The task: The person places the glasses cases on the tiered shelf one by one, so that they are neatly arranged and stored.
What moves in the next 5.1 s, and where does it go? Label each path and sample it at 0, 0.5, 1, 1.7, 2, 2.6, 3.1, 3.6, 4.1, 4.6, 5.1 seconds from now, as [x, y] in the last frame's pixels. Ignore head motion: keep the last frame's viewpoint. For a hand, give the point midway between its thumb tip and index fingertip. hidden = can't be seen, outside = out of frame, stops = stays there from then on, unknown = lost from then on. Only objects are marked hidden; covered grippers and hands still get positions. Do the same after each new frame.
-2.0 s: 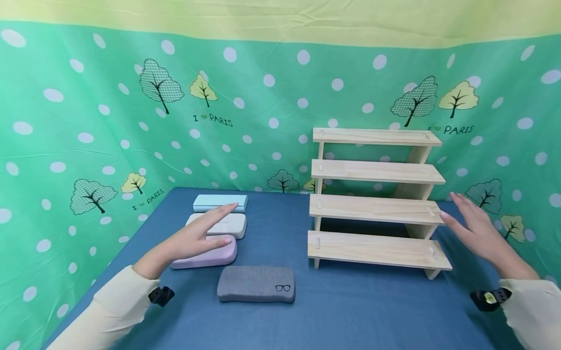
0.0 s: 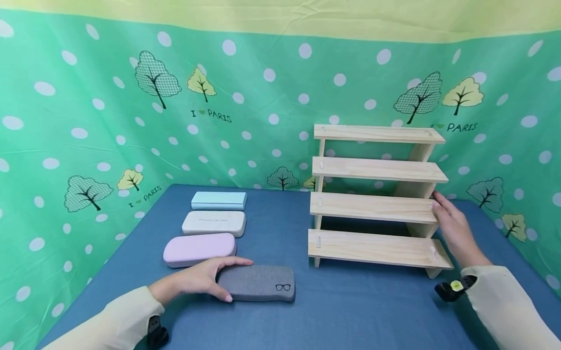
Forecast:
gray glasses case: [256, 282] [256, 282] [256, 284] [253, 248] [255, 234] [264, 221] [267, 202] [278, 183] [288, 163] [295, 152] [300, 136]
wooden tiered shelf: [378, 196] [378, 197] [369, 196] [357, 195] [348, 195] [333, 194] [322, 193] stops
left hand: [239, 282] [237, 285] [236, 280] [230, 247] [231, 233] [239, 219] [244, 199] [254, 179] [265, 160] [273, 144] [279, 130]

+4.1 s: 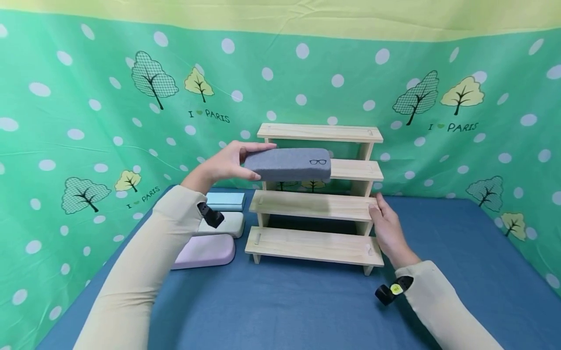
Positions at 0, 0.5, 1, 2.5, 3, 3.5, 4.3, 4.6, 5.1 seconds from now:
gray glasses case: [287, 164] [294, 153] [299, 137] [320, 127] stops
left hand: [264, 161] [272, 145] [277, 131] [300, 118] [299, 116] [296, 115] [270, 120] [256, 135] [243, 167]

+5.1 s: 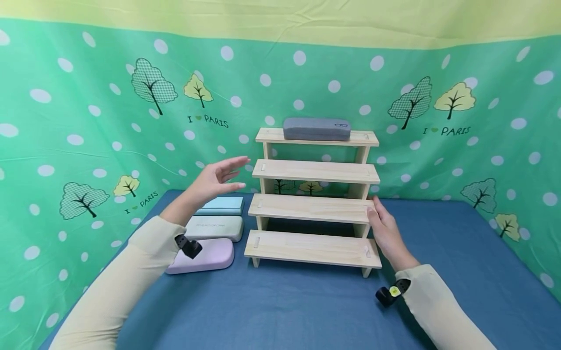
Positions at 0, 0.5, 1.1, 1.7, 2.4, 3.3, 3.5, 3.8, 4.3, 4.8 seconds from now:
left hand: [242, 171] [238, 192] [230, 220] [204, 237] [182, 247] [179, 255] [178, 256] [179, 256] [179, 256] [182, 253]

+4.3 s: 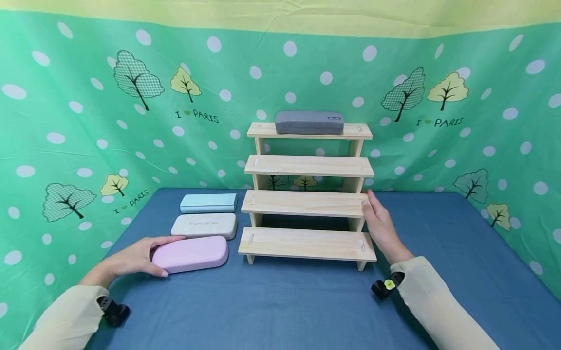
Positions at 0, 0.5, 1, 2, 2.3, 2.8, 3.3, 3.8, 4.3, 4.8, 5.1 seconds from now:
pink glasses case: [190, 254] [193, 250] [192, 245] [190, 221] [200, 217] [224, 206] [245, 195] [264, 183] [279, 168] [298, 158] [302, 155]
left hand: [171, 256] [174, 253] [170, 246] [168, 221] [178, 216] [203, 204] [224, 192] [244, 179] [260, 164] [278, 155] [282, 151]

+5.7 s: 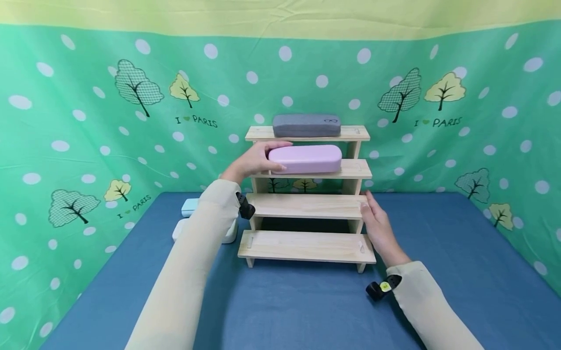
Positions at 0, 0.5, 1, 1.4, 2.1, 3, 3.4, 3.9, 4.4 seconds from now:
white glasses case: [179, 230] [179, 230] [179, 230] [179, 230] [179, 230] [179, 230] [179, 230] [179, 230] [205, 230]
left hand: [286, 155] [287, 155] [278, 157] [257, 161] [220, 186] [189, 215] [183, 220] [183, 223] [186, 226]

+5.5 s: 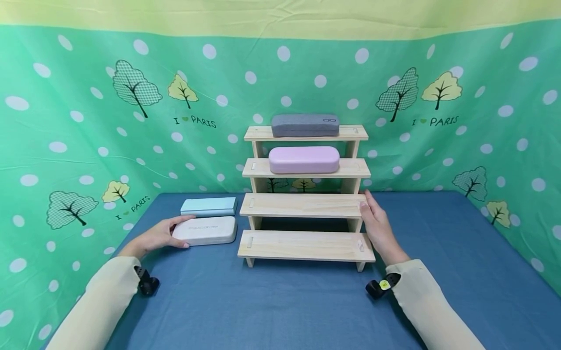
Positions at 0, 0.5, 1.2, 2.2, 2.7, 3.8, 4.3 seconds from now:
white glasses case: [204, 230] [203, 230] [200, 228] [190, 215] [191, 207] [250, 193] [282, 195]
left hand: [186, 232] [185, 233] [180, 228] [169, 216] [169, 206] [230, 193] [261, 194]

